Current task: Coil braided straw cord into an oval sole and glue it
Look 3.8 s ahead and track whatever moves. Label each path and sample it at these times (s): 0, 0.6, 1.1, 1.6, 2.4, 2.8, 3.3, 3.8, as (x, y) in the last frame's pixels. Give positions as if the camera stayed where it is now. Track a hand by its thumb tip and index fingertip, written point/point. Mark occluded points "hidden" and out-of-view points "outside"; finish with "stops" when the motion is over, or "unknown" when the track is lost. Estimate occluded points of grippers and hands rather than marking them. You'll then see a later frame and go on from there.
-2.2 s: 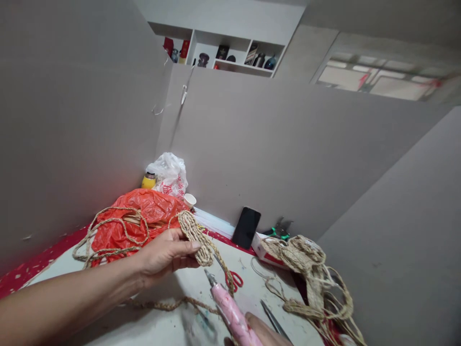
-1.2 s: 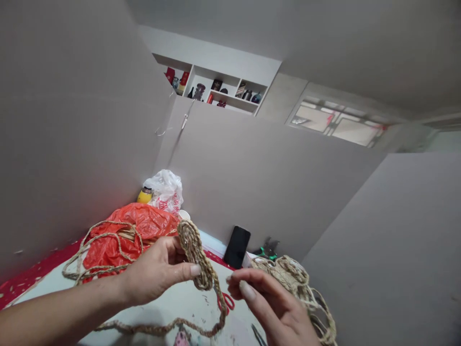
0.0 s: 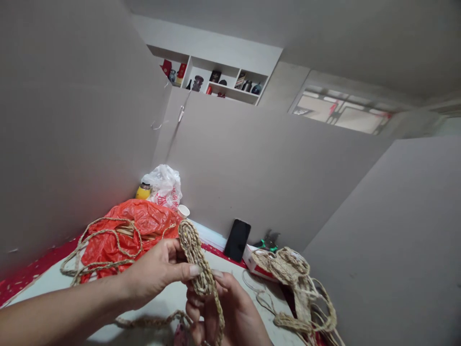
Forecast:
coiled braided straw cord sole: (196, 258) (190, 245) (188, 244) (185, 240) (217, 236) (187, 278) (184, 279) (178, 274)
left hand: (206, 271)/(203, 269) (198, 251)/(199, 252) (195, 249)/(193, 250) (192, 244)/(188, 245) (190, 247)/(192, 231) (195, 274)/(198, 251) (197, 282)/(193, 266) (197, 270)/(188, 258)
right hand: (211, 268)/(193, 287) (211, 261)/(194, 293) (211, 266)/(199, 285) (207, 267)/(189, 274) (229, 248)/(229, 247) (205, 279)/(209, 278) (200, 284)/(201, 282) (191, 273)/(194, 273)

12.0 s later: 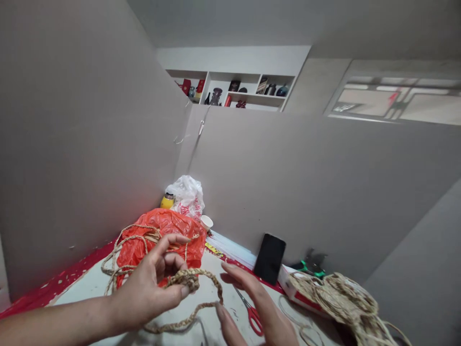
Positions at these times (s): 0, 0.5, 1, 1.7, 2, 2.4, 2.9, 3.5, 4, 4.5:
coiled braided straw cord sole: (180, 282) (195, 281) (196, 287) (201, 293) (206, 292) (210, 293) (212, 294) (210, 287) (217, 274) (235, 269)
left hand: (189, 287)/(187, 244) (205, 284)/(197, 244) (212, 281)/(200, 243) (215, 271)/(205, 242) (220, 267)/(208, 242) (220, 266)/(209, 244) (221, 266)/(211, 245) (217, 262)/(209, 244) (222, 257)/(216, 243) (192, 212)/(187, 221)

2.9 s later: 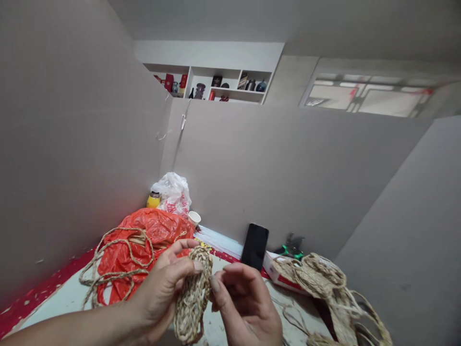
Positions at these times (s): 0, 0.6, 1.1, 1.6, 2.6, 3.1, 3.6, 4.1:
coiled braided straw cord sole: (193, 295) (192, 287) (199, 272) (217, 265) (196, 291) (206, 278) (205, 276) (209, 272)
left hand: (201, 264)/(193, 243) (199, 260)/(192, 242) (203, 254)/(198, 240) (172, 211)/(167, 221) (200, 251)/(206, 251) (213, 273)/(216, 264) (211, 271)/(213, 268) (210, 274)/(219, 262)
right hand: (214, 278)/(219, 272) (208, 280)/(203, 275) (202, 278)/(206, 260) (229, 270)/(227, 249) (207, 297)/(200, 270) (215, 281)/(217, 261) (211, 280)/(209, 261) (216, 275)/(214, 256)

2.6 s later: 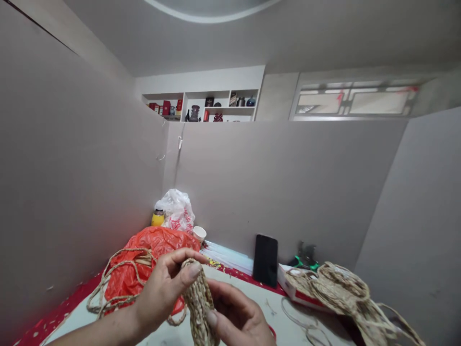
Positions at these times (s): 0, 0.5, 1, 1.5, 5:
coiled braided straw cord sole: (200, 305) (209, 292) (208, 290) (212, 286) outside
left hand: (200, 263)/(207, 264) (215, 286)/(219, 277) (213, 285)/(216, 282) (213, 288)/(222, 276) outside
right hand: (210, 310)/(203, 284) (217, 294)/(219, 274) (214, 294)/(211, 274) (219, 288)/(216, 270) outside

